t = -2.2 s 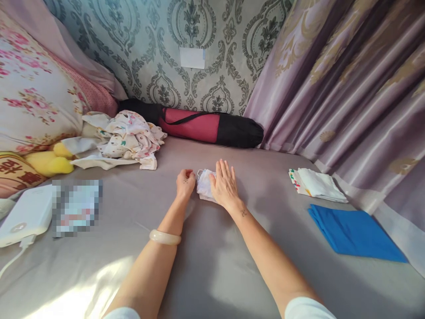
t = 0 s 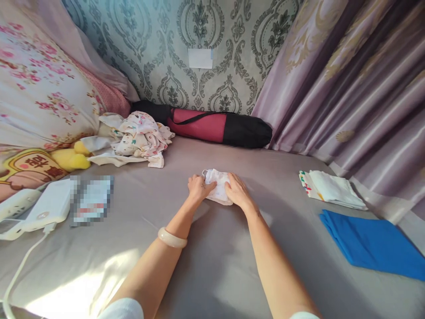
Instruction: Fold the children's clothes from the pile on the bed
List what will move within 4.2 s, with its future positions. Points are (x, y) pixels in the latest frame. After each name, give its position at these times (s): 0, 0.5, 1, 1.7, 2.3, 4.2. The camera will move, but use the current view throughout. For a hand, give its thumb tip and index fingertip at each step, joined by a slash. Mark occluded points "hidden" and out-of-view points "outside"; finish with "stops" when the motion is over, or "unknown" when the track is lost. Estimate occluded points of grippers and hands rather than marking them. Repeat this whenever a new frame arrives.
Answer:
small white folded garment with ties: (218, 187) (226, 162) (236, 173) (235, 180) (214, 174) (297, 193)
left hand: (215, 183)/(207, 187) (220, 172)/(220, 168) (245, 180)/(243, 168) (223, 168)/(225, 158) (203, 162)/(213, 161) (201, 167)/(215, 169)
right hand: (228, 182)/(226, 173) (238, 168)/(221, 166) unknown

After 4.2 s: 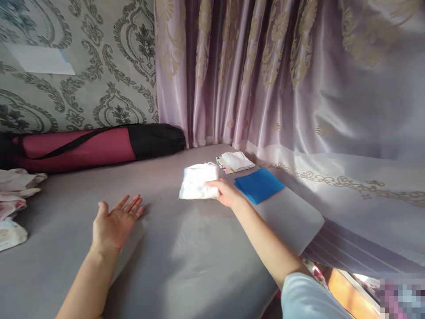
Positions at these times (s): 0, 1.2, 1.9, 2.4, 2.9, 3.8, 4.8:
small white folded garment with ties: (199, 181) (260, 183) stops
pink patterned long-sleeve child's shirt: (11, 206) (11, 206) (11, 206) (11, 206) (11, 206) outside (5, 218)
left hand: (100, 203)/(129, 194) (104, 206)/(127, 198) (104, 205)/(127, 199) (125, 202)/(136, 200) (142, 201)/(142, 201) outside (64, 219)/(67, 214)
right hand: (206, 185)/(203, 179) (271, 184)/(273, 179) (251, 181)/(252, 177) unknown

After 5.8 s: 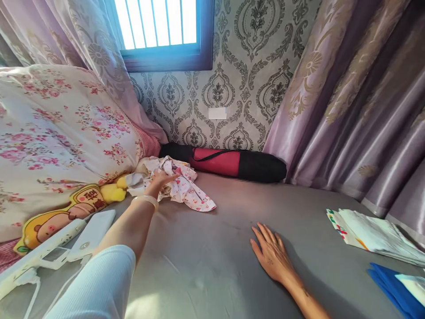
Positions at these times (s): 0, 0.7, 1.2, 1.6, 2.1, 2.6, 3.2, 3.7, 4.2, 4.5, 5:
pink patterned long-sleeve child's shirt: (188, 186) (208, 166) (229, 203) (221, 208) (236, 258) (255, 282) (289, 304) (279, 259) (267, 196) (266, 187) (266, 203)
left hand: (176, 173)/(169, 176) (204, 132)/(208, 132) (223, 134)/(234, 135) unknown
right hand: (252, 241)/(253, 228) (254, 240)/(252, 227) (268, 231)/(264, 201) (264, 255)/(250, 247) (308, 262)/(280, 230) (308, 261)/(283, 242) (380, 284)/(334, 254) (377, 236)/(328, 207) (353, 187)/(325, 182) (309, 177)/(306, 179) (309, 181)/(304, 183)

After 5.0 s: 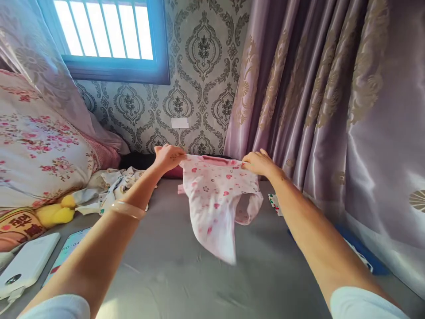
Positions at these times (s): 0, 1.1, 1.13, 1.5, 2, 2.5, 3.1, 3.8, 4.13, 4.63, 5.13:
pink patterned long-sleeve child's shirt: (215, 195) (208, 189) (208, 185) (213, 181) (219, 285) (213, 189) (218, 250) (198, 275) (197, 274) (202, 244) (201, 245)
right hand: (233, 171)/(236, 174) (237, 162)/(238, 166) (238, 161)/(238, 165) (243, 167)/(244, 173) (259, 185)/(256, 190) (256, 164)/(250, 166) (307, 187)/(290, 183) (233, 201)/(232, 200) (224, 210)/(225, 212) (225, 200)/(227, 201) (224, 202)/(225, 202)

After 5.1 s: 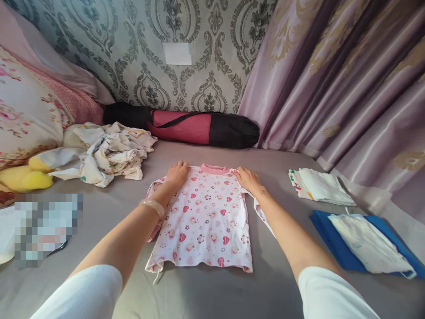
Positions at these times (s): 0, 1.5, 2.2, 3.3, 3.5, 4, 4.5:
left hand: (189, 168)/(186, 169) (154, 195)/(150, 197) (147, 163)/(149, 150) (172, 193)/(172, 185) (167, 207)/(162, 209) (169, 274)/(164, 226) (143, 247)/(157, 225)
right hand: (235, 173)/(236, 173) (236, 191)/(233, 185) (214, 202)/(218, 190) (260, 191)/(257, 183) (255, 210)/(255, 214) (248, 262)/(243, 245) (260, 252)/(248, 241)

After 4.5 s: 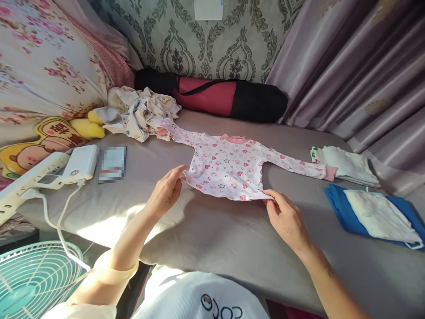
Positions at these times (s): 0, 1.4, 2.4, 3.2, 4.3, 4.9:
pink patterned long-sleeve child's shirt: (226, 168) (226, 173) (227, 168) (229, 160) (229, 163) (229, 165)
left hand: (179, 181)/(188, 170) (208, 155)/(208, 150) (217, 129)/(217, 129) (252, 183)/(259, 184) (267, 202)/(265, 205) (187, 164)/(191, 167)
right hand: (271, 201)/(262, 193) (268, 165)/(269, 166) (261, 141)/(258, 138) (269, 153)/(260, 147) (270, 157)/(259, 154) (261, 147)/(259, 150)

